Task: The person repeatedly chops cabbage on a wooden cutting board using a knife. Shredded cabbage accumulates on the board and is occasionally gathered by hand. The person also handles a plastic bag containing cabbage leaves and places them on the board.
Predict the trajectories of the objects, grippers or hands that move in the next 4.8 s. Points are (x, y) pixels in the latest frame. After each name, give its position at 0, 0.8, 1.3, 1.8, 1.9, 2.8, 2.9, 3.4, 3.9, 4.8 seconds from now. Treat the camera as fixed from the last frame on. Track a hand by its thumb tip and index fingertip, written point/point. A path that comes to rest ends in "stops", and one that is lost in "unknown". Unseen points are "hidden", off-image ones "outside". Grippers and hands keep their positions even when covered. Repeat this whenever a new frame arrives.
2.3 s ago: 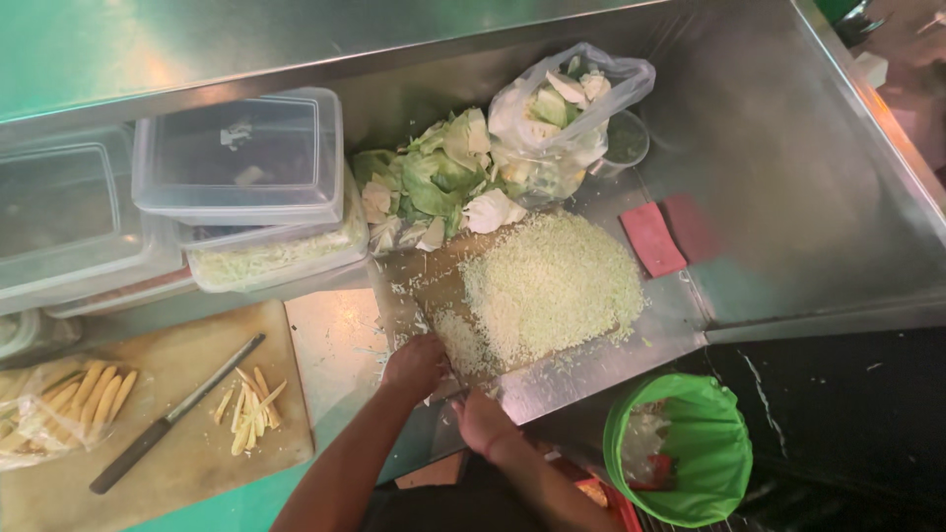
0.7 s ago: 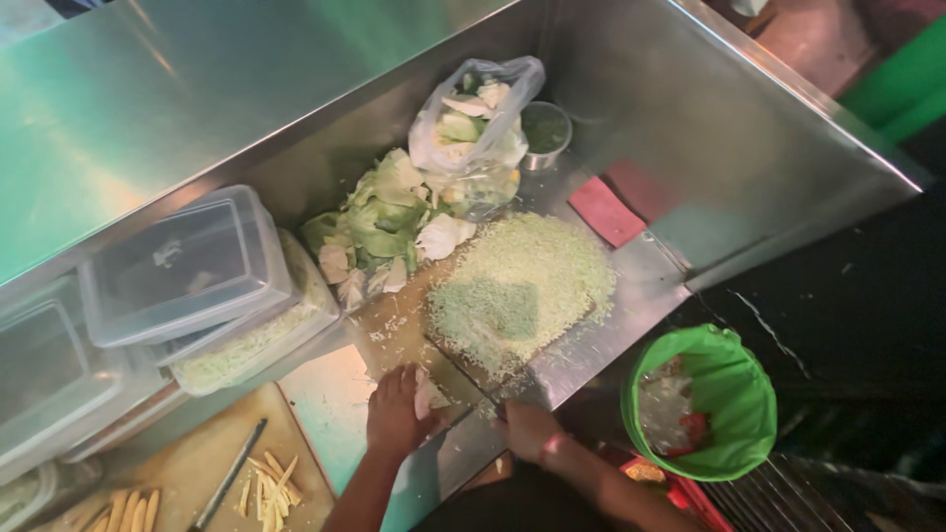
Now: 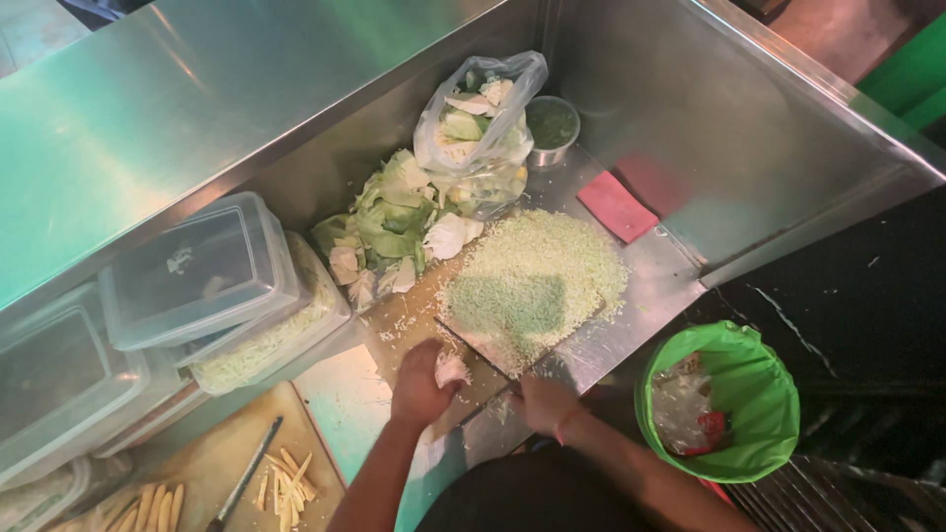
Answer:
black-handled chopping knife: (485, 362) (462, 366) (479, 364) (466, 384) (458, 368) (461, 371) (458, 368) (462, 379) stops
bunch of sliced cabbage strips: (448, 368) (447, 376) (445, 377) (451, 390) (454, 389) (452, 389) (450, 388) (444, 380) stops
left hand: (459, 383)/(442, 342) (452, 378)/(442, 368) (441, 372)/(443, 349) (453, 383)/(455, 379) (452, 385)/(453, 380) (460, 391)/(455, 376) (459, 396)/(452, 375) (452, 388)/(449, 383) stops
right hand: (507, 398)/(521, 396) (483, 401)/(493, 404) (500, 408)/(515, 406) (488, 413)/(495, 405) (487, 418)/(495, 419) (484, 412)/(490, 410) (488, 406)/(494, 406) (484, 418)/(493, 420) (478, 425)/(490, 423) (484, 414)/(498, 415)

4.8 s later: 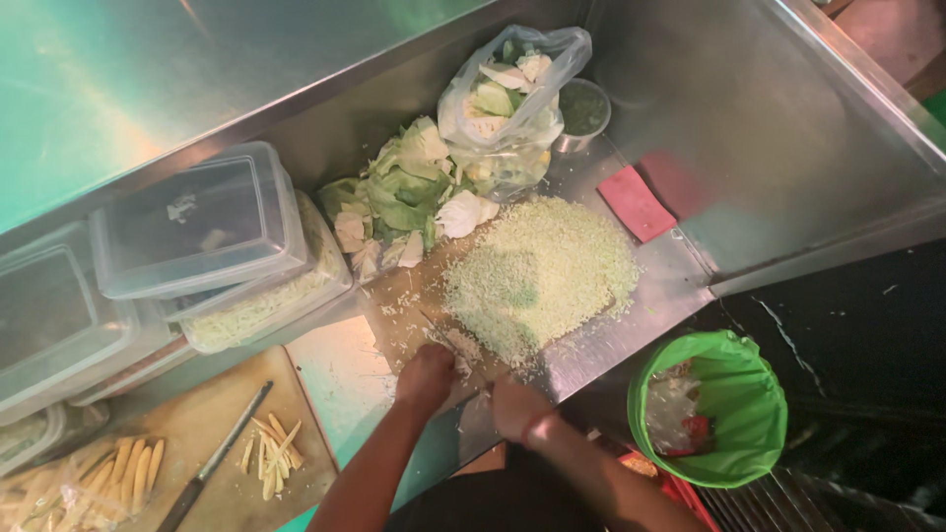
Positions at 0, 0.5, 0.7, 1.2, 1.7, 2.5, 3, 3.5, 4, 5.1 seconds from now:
bunch of sliced cabbage strips: (448, 362) (447, 362) (442, 367) (440, 370) (447, 373) (443, 372) (439, 376) (449, 380) (437, 377) (416, 380)
left hand: (456, 373)/(448, 369) (454, 372)/(450, 366) (454, 371)/(450, 366) (452, 373)/(448, 369) (456, 378)/(449, 371) (448, 380)/(447, 377) (451, 377)/(447, 376) (453, 390)/(446, 373) (448, 380)/(448, 383) (387, 393)/(379, 356)

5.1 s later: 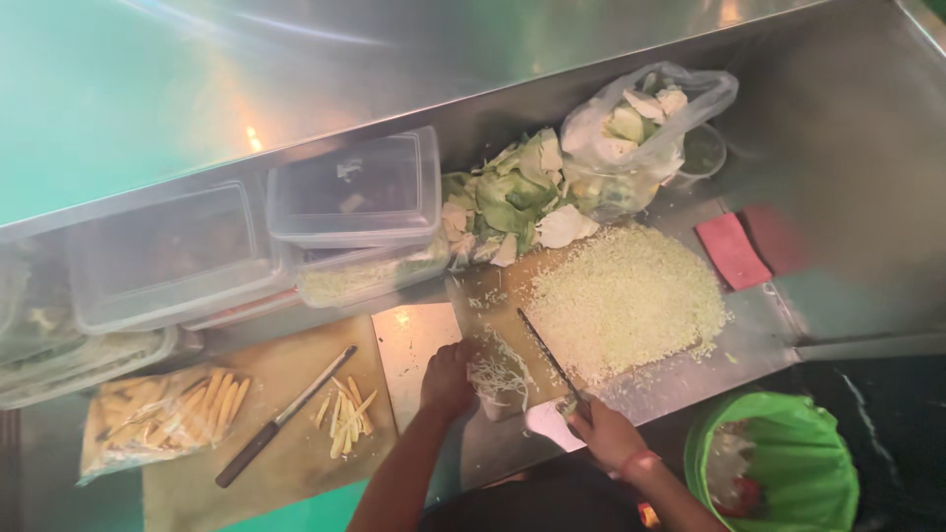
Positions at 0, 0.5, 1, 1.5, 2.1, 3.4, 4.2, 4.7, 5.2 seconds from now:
black-handled chopping knife: (556, 365) (560, 368) (568, 371) (569, 371) (601, 343) (578, 360) (572, 353) stops
bunch of sliced cabbage strips: (497, 374) (501, 371) (519, 370) (528, 367) (518, 352) (530, 366) (521, 344) (521, 344) (528, 362)
left hand: (468, 378)/(467, 342) (461, 377)/(468, 362) (502, 376)/(505, 347) (528, 379)/(521, 353) (527, 378)/(526, 348) (532, 388)/(535, 345) (593, 324)/(549, 286) (615, 316)/(588, 273) (535, 347)/(526, 304)
right hand: (573, 417)/(581, 409) (574, 414)/(588, 410) (582, 421)/(595, 415) (576, 425)/(588, 425) (620, 383)/(628, 381) (580, 405)/(591, 404) (645, 351)/(700, 317) (654, 333)/(678, 298) (607, 354)/(613, 337)

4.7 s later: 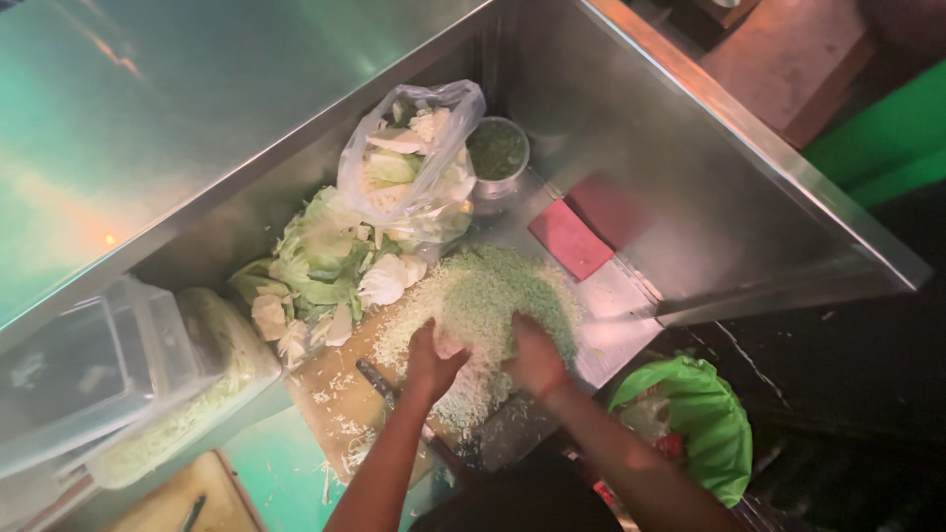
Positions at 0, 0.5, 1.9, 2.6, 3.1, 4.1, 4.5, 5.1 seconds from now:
black-handled chopping knife: (418, 424) (418, 424) (444, 414) (411, 442) (414, 427) (443, 406) (442, 404) (423, 430)
bunch of sliced cabbage strips: (355, 448) (366, 461) (392, 458) (382, 450) (381, 466) (382, 456) (379, 455) (389, 452)
left hand: (466, 352)/(428, 317) (380, 433)/(356, 391) (422, 458)/(392, 421) (397, 453)/(392, 447) (398, 467)/(394, 454) (368, 435)/(375, 420) (404, 458)/(409, 435) (403, 451)/(394, 432)
right hand: (505, 356)/(517, 311) (453, 409)/(456, 387) (471, 461)/(479, 447) (445, 484)/(457, 473) (448, 472)/(459, 458) (468, 465)/(482, 450) (466, 460)/(480, 449) (451, 473)/(467, 460)

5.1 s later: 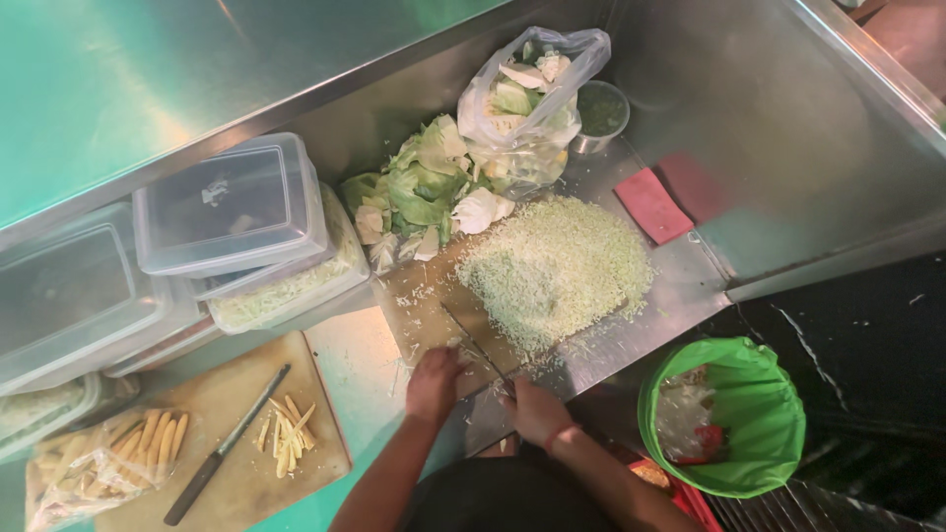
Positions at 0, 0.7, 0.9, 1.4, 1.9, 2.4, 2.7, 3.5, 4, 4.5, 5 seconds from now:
black-handled chopping knife: (482, 356) (474, 354) (471, 352) (473, 358) (466, 367) (471, 369) (473, 369) (466, 357) (466, 371) stops
left hand: (463, 368)/(457, 350) (458, 361)/(463, 357) (457, 363)/(463, 356) (458, 366)/(461, 364) (462, 369)/(462, 365) (460, 376)/(461, 376) (461, 380)/(461, 373) (459, 381)/(455, 367) (456, 370)/(457, 367) (454, 369)/(457, 364) (451, 385)/(453, 370)
right hand: (503, 398)/(517, 392) (498, 394)/(512, 392) (495, 398)/(506, 397) (491, 402)/(503, 403) (489, 398)/(503, 391) (490, 405)/(505, 398) (490, 410)/(504, 396) (491, 404)/(505, 398) (484, 398)/(500, 388) (482, 408)/(494, 399) (481, 400)/(493, 391)

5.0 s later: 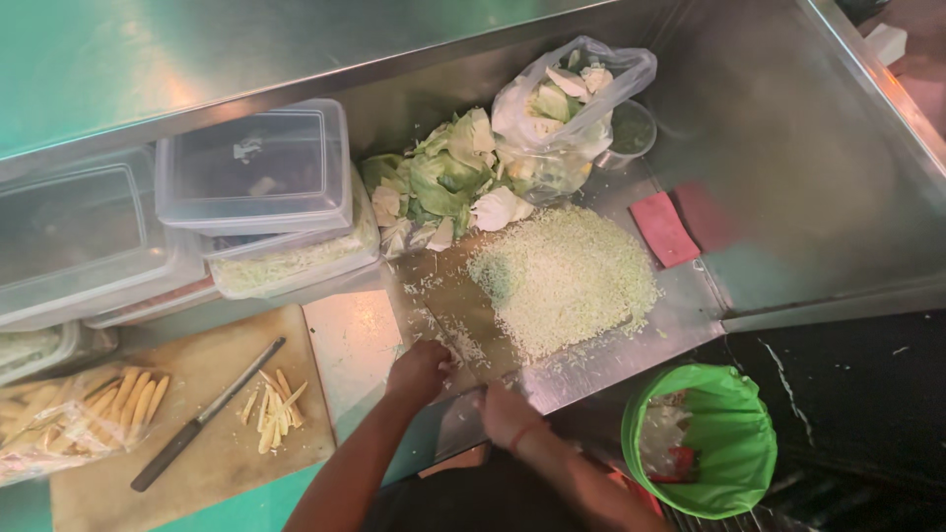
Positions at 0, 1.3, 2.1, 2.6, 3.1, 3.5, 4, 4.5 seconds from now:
black-handled chopping knife: (464, 364) (471, 345) (465, 356) (463, 358) (458, 361) (460, 362) (459, 372) (457, 357)
left hand: (446, 377)/(450, 363) (448, 371)/(456, 338) (456, 365)/(456, 360) (455, 369)/(455, 361) (453, 368)/(453, 368) (451, 365)/(453, 364) (439, 369)/(444, 364) (437, 356)/(441, 347)
right hand: (474, 396)/(486, 389) (488, 390)/(499, 389) (475, 401)/(488, 396) (471, 397)/(483, 395) (474, 401)/(485, 396) (468, 411)/(479, 407) (467, 406)/(483, 400) (473, 397)/(482, 394)

